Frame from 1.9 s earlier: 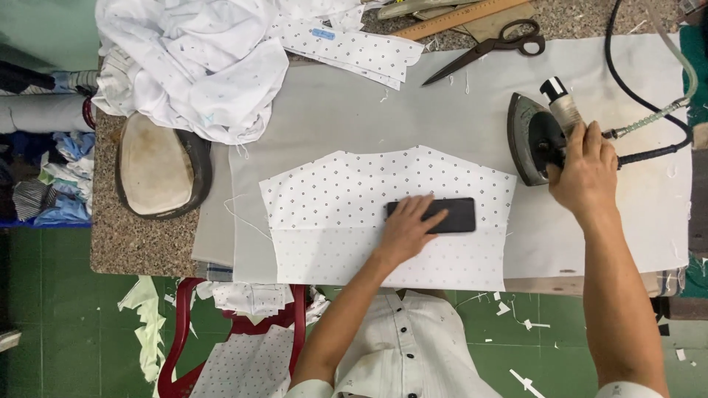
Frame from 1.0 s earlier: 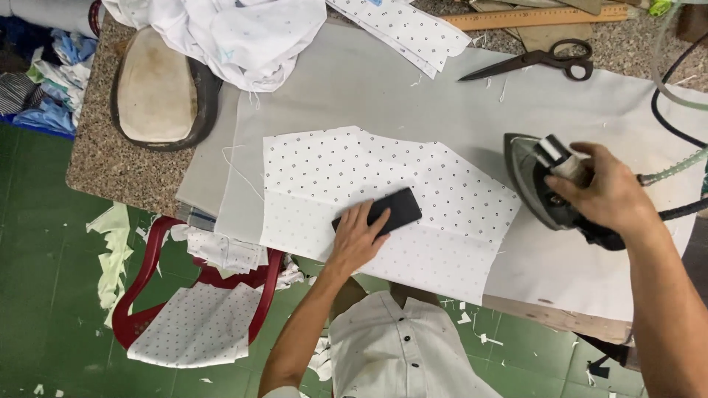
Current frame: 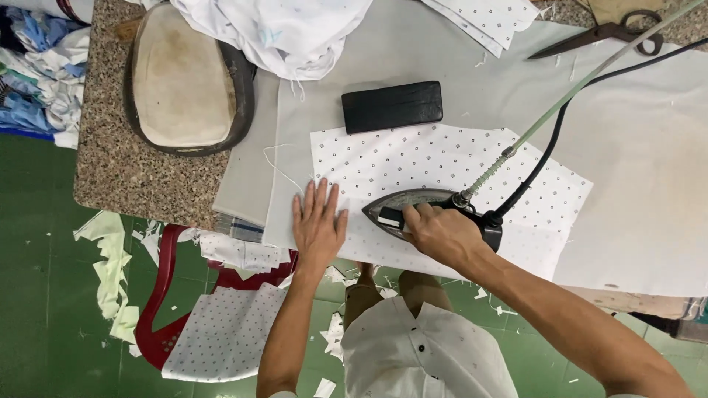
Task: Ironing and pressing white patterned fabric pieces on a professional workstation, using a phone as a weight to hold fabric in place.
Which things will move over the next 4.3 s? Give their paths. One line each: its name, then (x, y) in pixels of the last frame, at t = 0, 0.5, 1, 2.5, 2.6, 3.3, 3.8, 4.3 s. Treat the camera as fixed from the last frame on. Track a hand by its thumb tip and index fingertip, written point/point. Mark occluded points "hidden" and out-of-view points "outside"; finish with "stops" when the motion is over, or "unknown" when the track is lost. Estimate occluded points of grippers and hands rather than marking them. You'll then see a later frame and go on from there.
black steam iron: (429, 219) (429, 217) (429, 221) (390, 212) (384, 207) (383, 205) (382, 215) (383, 204)
black phone: (392, 106) (393, 92) (376, 76) (376, 76) (376, 76) (376, 85) (300, 243) (460, 258)
left hand: (347, 210)/(337, 185) (384, 119)/(387, 90) (345, 235)/(347, 221) (327, 222)/(317, 191) (321, 218)/(307, 186) (376, 111)/(373, 75) (333, 251)/(294, 228) (371, 244)/(367, 239)
right hand: (409, 238)/(415, 216) (404, 231)/(412, 213) (403, 232)/(411, 215) (363, 226)/(375, 202) (358, 221)/(369, 199) (350, 218)/(362, 194) (352, 219)/(355, 194) (348, 221)/(364, 200)

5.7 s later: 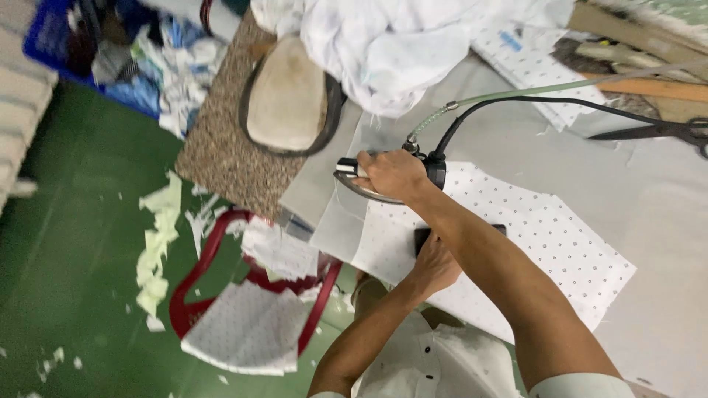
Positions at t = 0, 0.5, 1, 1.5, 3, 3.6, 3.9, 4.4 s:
black steam iron: (392, 177) (547, 265) (478, 247) (518, 212) (579, 278) (391, 248) (441, 268) (543, 317)
black phone: (456, 242) (436, 190) (405, 173) (405, 174) (408, 200) (323, 209) (362, 235) (458, 266)
left hand: (473, 253)/(473, 248) (433, 201)/(436, 176) (403, 179)/(397, 158) (402, 180)/(395, 161) (397, 204)/(392, 181) (333, 214)/(318, 195) (349, 252)/(359, 227) (429, 276)/(452, 261)
right hand: (357, 180)/(370, 165) (518, 254)/(541, 244) (443, 247)/(464, 237) (506, 182)/(520, 190) (569, 257)/(591, 237) (363, 255)/(367, 229) (405, 268)/(424, 263) (512, 315)/(530, 305)

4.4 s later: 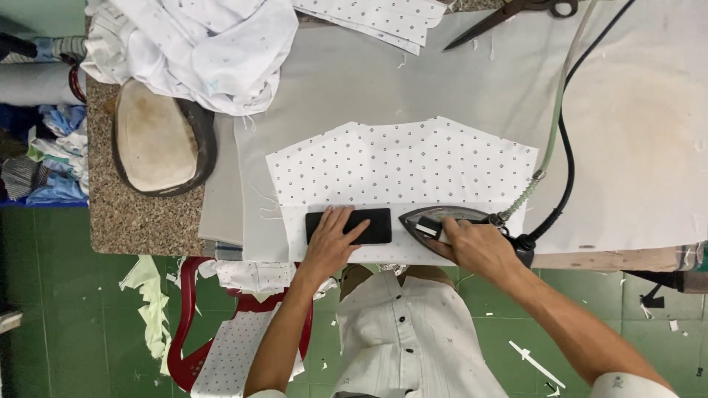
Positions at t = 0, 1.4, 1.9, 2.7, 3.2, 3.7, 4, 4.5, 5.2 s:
black steam iron: (465, 234) (540, 175) (612, 148) stops
black phone: (348, 227) (327, 192) (449, 207) (230, 210) stops
white patterned shirt back panel: (400, 193) (400, 193) (400, 193) (400, 193) (400, 205) (414, 324) (431, 55) (398, 107) (406, 134)
left hand: (359, 241)/(371, 219) (341, 208)/(343, 182) (428, 222)/(460, 208) (249, 216)/(231, 204) (309, 176)/(301, 174) (298, 304)/(306, 300) outside (275, 199)/(283, 191) (301, 221)/(297, 204)
right hand: (433, 244)/(448, 229) (529, 144)/(554, 149) (607, 166)/(658, 134) (486, 157)/(495, 135) (493, 193)/(491, 182) (498, 314)/(528, 315) outside (523, 190)/(508, 175) (496, 212)/(502, 184)

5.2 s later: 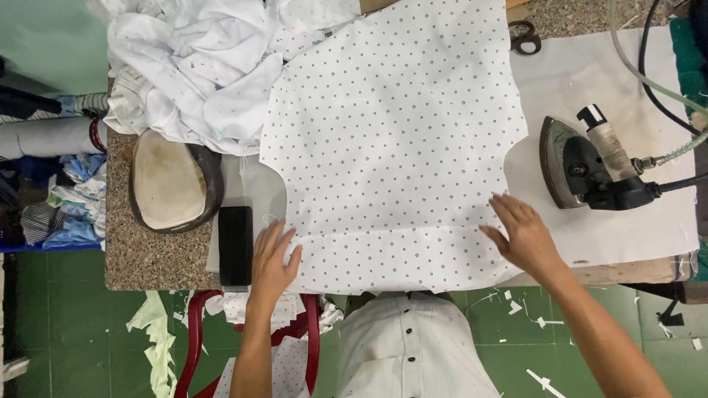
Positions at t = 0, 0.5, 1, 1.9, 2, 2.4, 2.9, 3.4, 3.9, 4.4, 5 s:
black steam iron: (590, 166) (590, 166) (590, 166) (590, 166) (590, 166) (590, 163) (588, 167) (398, 175) (327, 157) (444, 146) (552, 166)
black phone: (236, 245) (236, 245) (236, 245) (236, 245) (236, 245) (267, 235) (377, 179) (282, 217) (289, 220) (310, 170) (323, 174)
white patterned shirt back panel: (393, 160) (393, 156) (399, 149) (398, 137) stops
left hand: (300, 246)/(296, 230) (322, 173)/(314, 158) (325, 156)/(314, 136) (289, 194)/(274, 174) (264, 207)/(238, 193) (286, 235)/(255, 221) (396, 188)/(387, 162) (301, 218)/(280, 199) (307, 225)/(293, 202) (326, 183)/(322, 156) (335, 190)/(334, 160)
right hand: (485, 229)/(488, 203) (447, 166)/(459, 148) (449, 147)/(458, 124) (479, 182)/(492, 167) (494, 188)/(502, 173) (598, 194)/(634, 161) (583, 143)/(592, 136) (365, 172)/(386, 163) (291, 150)/(311, 144) (420, 125)/(442, 124) (538, 137)/(570, 136)

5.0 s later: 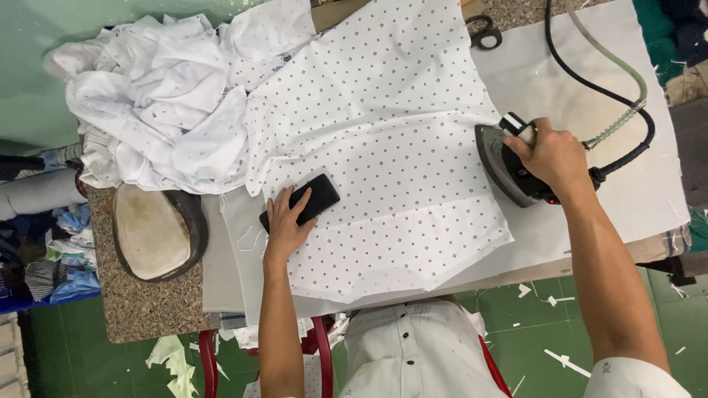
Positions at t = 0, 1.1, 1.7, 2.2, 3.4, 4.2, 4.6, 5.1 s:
black steam iron: (527, 164) (518, 170) (339, 217) (317, 222) (282, 235) (249, 245) (241, 219) (351, 208)
black phone: (301, 203) (432, 234) (426, 233) (426, 233) (371, 219) (359, 213) (335, 234) (277, 239)
left hand: (315, 218)/(309, 189) (425, 244)/(403, 219) (295, 244)/(272, 230) (278, 250)/(255, 238) (375, 230)/(368, 235) (356, 235)/(347, 234) (348, 241)/(337, 235) (281, 255)/(275, 228)
right hand: (507, 139)/(539, 132) (487, 155)/(513, 142) (307, 231)/(308, 208) (288, 240)/(294, 221) (250, 259)/(257, 241) (215, 276)/(223, 255) (214, 259)/(210, 233) (316, 226)/(327, 197)

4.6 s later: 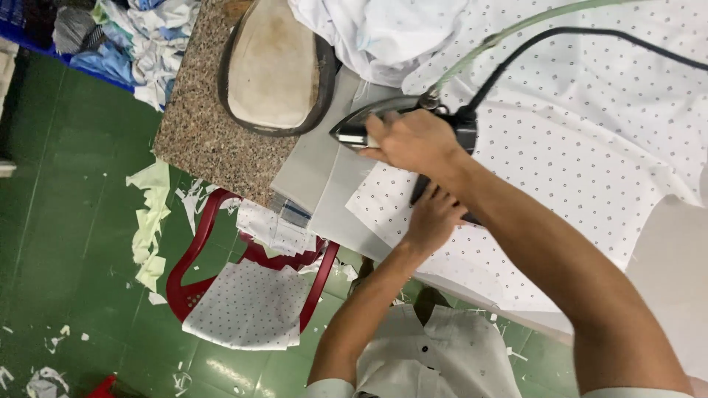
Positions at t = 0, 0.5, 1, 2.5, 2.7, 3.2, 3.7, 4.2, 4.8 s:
black steam iron: (403, 130) (525, 197) (505, 207) (655, 270) (673, 276) (699, 305) outside outside outside
black phone: (448, 201) (383, 166) (377, 167) (484, 211) (496, 216) (549, 228) (600, 246) stops
left hand: (474, 222)/(468, 209) (390, 187)/(403, 157) (388, 187)/(402, 158) (499, 240)/(526, 204) (510, 244)/(539, 208) (565, 257)/(595, 228) (615, 274)/(641, 250) (606, 271)/(640, 248) (611, 276)/(634, 252)
right hand: (365, 158)/(376, 126) (490, 195)/(515, 173) (472, 191)/(491, 187) (618, 270)/(632, 256) (634, 278)/(646, 263) (679, 291)/(698, 286) outside outside outside

